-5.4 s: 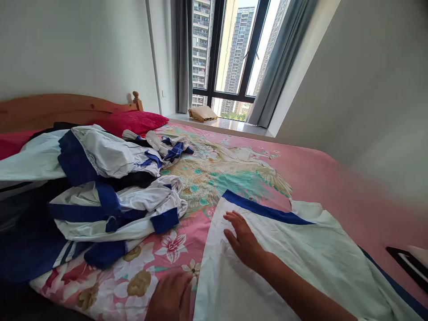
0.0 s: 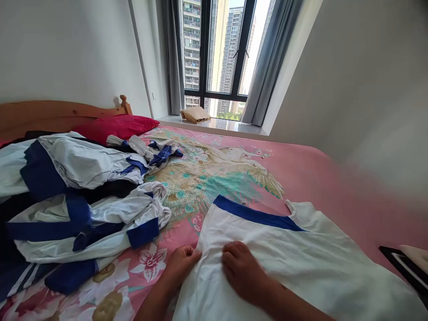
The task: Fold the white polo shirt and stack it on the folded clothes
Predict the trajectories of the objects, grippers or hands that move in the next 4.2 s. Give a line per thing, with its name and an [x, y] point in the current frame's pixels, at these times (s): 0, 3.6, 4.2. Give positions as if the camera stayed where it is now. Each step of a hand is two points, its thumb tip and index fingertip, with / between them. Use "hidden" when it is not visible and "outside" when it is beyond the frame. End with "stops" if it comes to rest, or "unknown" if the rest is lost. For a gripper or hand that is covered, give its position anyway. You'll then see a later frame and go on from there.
white polo shirt with blue collar and panels: [274, 276] [281, 287] [264, 277]
left hand: [202, 252]/[196, 261] [204, 264]/[202, 270] [202, 270]/[203, 275]
right hand: [228, 263]/[225, 264] [318, 223]/[319, 215] [232, 201]/[235, 202]

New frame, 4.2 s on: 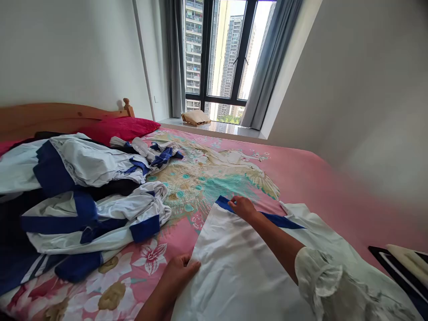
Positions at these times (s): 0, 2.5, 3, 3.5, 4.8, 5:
white polo shirt with blue collar and panels: [257, 272] [244, 265] [261, 265] [267, 261] [230, 247] [230, 242]
right hand: [229, 201]/[232, 203] outside/[303, 309] [388, 304]/outside [375, 271]/[354, 264] [284, 235]/[283, 238] [282, 233]/[280, 234]

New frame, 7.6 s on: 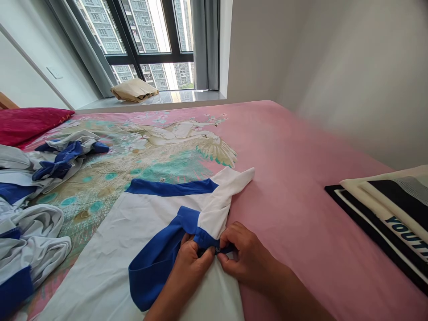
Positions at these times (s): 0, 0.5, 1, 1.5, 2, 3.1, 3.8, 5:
white polo shirt with blue collar and panels: [159, 254] [159, 254] [159, 254] [159, 252] [159, 252] [152, 279] [157, 275] [158, 273]
left hand: [213, 246]/[217, 250] [214, 248]/[218, 238] [214, 247]/[210, 235] [215, 245]/[209, 234] [199, 258]/[207, 258] [196, 255]/[202, 253] [200, 255]/[200, 256] [199, 252]/[201, 258]
right hand: [226, 253]/[225, 250] [222, 254]/[226, 252] [222, 256]/[224, 251] [221, 254]/[223, 250] [229, 256]/[230, 253] [213, 243]/[206, 247] [212, 247]/[205, 248] [213, 248]/[209, 248]

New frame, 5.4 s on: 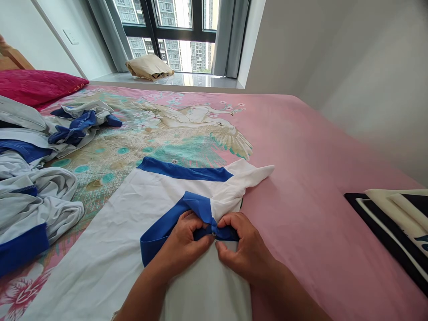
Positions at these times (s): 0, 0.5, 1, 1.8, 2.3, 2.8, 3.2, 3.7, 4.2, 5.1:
white polo shirt with blue collar and panels: [169, 249] [170, 248] [170, 249] [170, 249] [170, 250] [170, 250] [170, 251] [171, 252] [170, 251] [177, 269]
left hand: [209, 234]/[209, 239] [215, 234]/[216, 234] [214, 235]/[214, 238] [210, 234]/[208, 243] [211, 235]/[207, 246] [211, 232]/[209, 241] [210, 235]/[211, 236] [212, 236]/[219, 232] [218, 240]/[213, 236] [184, 217]/[198, 206]
right hand: [224, 241]/[221, 230] [226, 233]/[223, 233] [227, 231]/[221, 238] [225, 236]/[222, 238] [226, 236]/[223, 236] [225, 235]/[224, 240] [226, 236]/[225, 241] [223, 235]/[225, 239] [215, 242]/[225, 229] [231, 236]/[227, 232]

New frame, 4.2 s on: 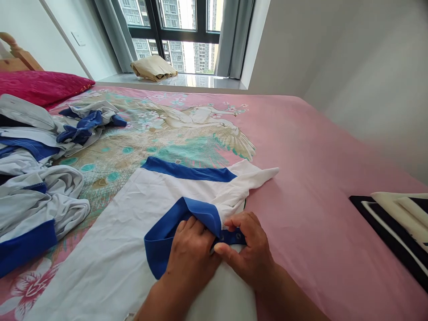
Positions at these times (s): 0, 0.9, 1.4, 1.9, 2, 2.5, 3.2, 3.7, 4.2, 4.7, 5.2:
white polo shirt with blue collar and panels: [174, 250] [181, 267] [185, 260] [186, 267] [184, 270] [188, 279] [183, 281] [183, 288] [186, 292] [181, 284] [182, 285]
left hand: [221, 240]/[216, 236] [188, 216]/[201, 206] [212, 202]/[198, 217] [204, 221]/[206, 224] [210, 219]/[208, 224] [199, 211]/[183, 224] [204, 199]/[196, 211] [182, 236]/[165, 247] unknown
right hand: [218, 242]/[228, 229] [234, 236]/[230, 233] [249, 209]/[243, 226] [241, 220]/[230, 215] [233, 229]/[232, 222] [224, 276]/[208, 267] [213, 304]/[199, 287] [224, 284]/[199, 298] outside [209, 300]/[197, 279] [235, 276]/[228, 282]

